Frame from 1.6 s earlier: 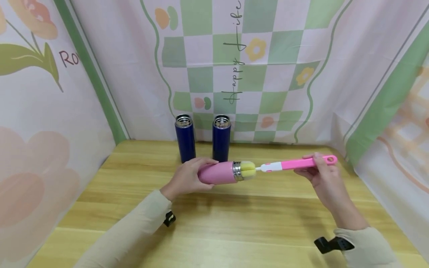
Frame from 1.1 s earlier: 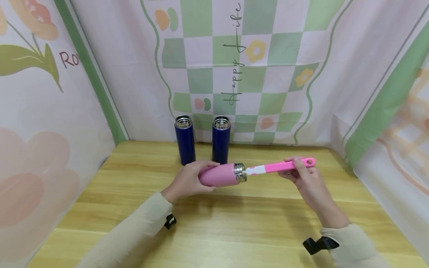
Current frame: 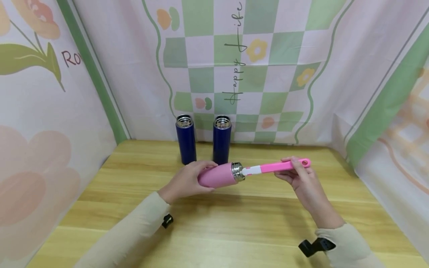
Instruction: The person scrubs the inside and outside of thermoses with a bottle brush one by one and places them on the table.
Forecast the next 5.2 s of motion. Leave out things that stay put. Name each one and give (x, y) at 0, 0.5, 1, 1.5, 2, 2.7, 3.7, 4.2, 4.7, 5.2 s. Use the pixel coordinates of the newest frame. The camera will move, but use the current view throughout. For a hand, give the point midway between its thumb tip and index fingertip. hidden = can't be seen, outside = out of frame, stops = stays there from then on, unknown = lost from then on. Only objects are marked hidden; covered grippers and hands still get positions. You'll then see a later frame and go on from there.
bottle brush with pink handle and yellow sponge: (261, 169) (270, 167) (275, 166) (276, 166) (271, 168) (262, 171) (255, 172) (267, 167) (278, 164) (286, 164)
right hand: (296, 160) (306, 157) (311, 156) (312, 158) (305, 160) (294, 163) (284, 163) (297, 158) (310, 155) (319, 154)

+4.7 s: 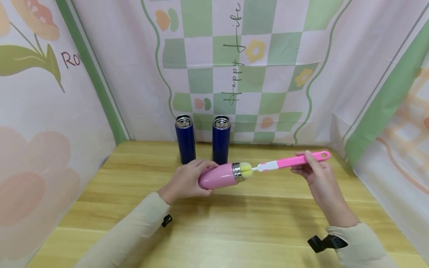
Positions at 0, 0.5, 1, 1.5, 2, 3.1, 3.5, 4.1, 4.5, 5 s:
bottle brush with pink handle and yellow sponge: (277, 164) (285, 164) (290, 164) (295, 164) (298, 168) (292, 166) (291, 159) (291, 158) (292, 160) (293, 164)
right hand: (309, 154) (317, 154) (322, 153) (326, 152) (332, 156) (328, 153) (329, 152) (328, 152) (327, 154) (327, 156)

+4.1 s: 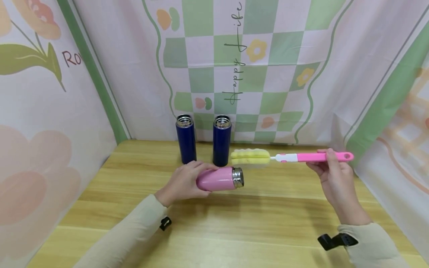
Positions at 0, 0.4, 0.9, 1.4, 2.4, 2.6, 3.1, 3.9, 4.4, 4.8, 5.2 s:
bottle brush with pink handle and yellow sponge: (292, 158) (293, 160) (294, 164) (295, 166) (292, 164) (293, 160) (293, 158) (292, 163) (292, 162) (290, 162) (289, 160)
left hand: (223, 181) (223, 180) (223, 176) (222, 175) (223, 179) (223, 179) (224, 180) (220, 174) (220, 173) (222, 171) (223, 169)

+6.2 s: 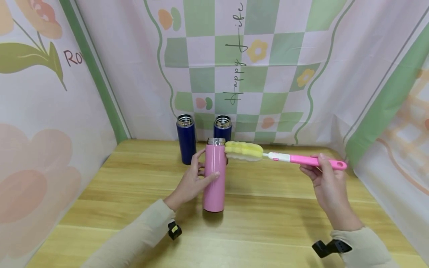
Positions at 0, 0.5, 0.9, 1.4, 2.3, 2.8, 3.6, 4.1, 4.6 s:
pink thermos: (215, 176) (210, 168) (207, 164) (208, 169) (211, 178) (212, 178) (215, 175) (211, 169) (208, 165)
bottle brush with pink handle and yellow sponge: (286, 158) (278, 168) (277, 177) (274, 178) (280, 163) (285, 156) (284, 157) (279, 166) (277, 178)
left hand: (221, 160) (213, 153) (208, 150) (208, 152) (220, 166) (221, 166) (219, 164) (214, 160) (212, 156)
right hand: (323, 156) (313, 162) (310, 165) (308, 164) (316, 154) (323, 151) (320, 153) (314, 159) (310, 166)

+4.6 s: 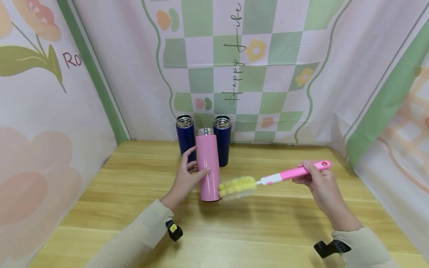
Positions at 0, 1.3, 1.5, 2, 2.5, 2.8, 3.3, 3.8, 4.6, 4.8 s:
pink thermos: (208, 165) (211, 173) (210, 177) (211, 179) (213, 178) (215, 178) (215, 175) (211, 171) stops
bottle brush with pink handle and yellow sponge: (276, 178) (277, 171) (279, 165) (285, 159) (286, 155) (286, 155) (283, 159) (279, 169) (279, 181) (277, 181)
left hand: (211, 157) (217, 165) (219, 167) (221, 169) (223, 167) (221, 166) (218, 164) (214, 161) (209, 160) (210, 161)
right hand: (310, 165) (310, 160) (314, 157) (320, 152) (324, 150) (323, 151) (319, 154) (315, 159) (310, 167) (308, 167)

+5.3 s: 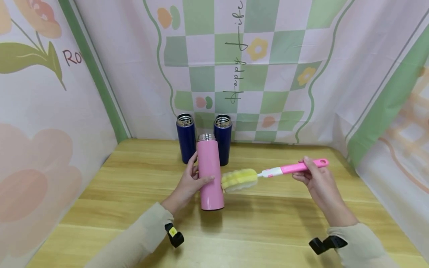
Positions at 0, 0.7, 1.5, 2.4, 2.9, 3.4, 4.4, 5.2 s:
pink thermos: (210, 173) (213, 178) (214, 175) (210, 166) (207, 163) stops
bottle brush with pink handle and yellow sponge: (277, 171) (282, 158) (283, 155) (277, 177) (277, 185) (265, 188) (270, 185) (264, 188)
left hand: (215, 162) (219, 165) (217, 164) (210, 156) (208, 153) stops
right hand: (310, 161) (319, 153) (321, 151) (312, 166) (309, 172) (297, 175) (303, 173) (297, 174)

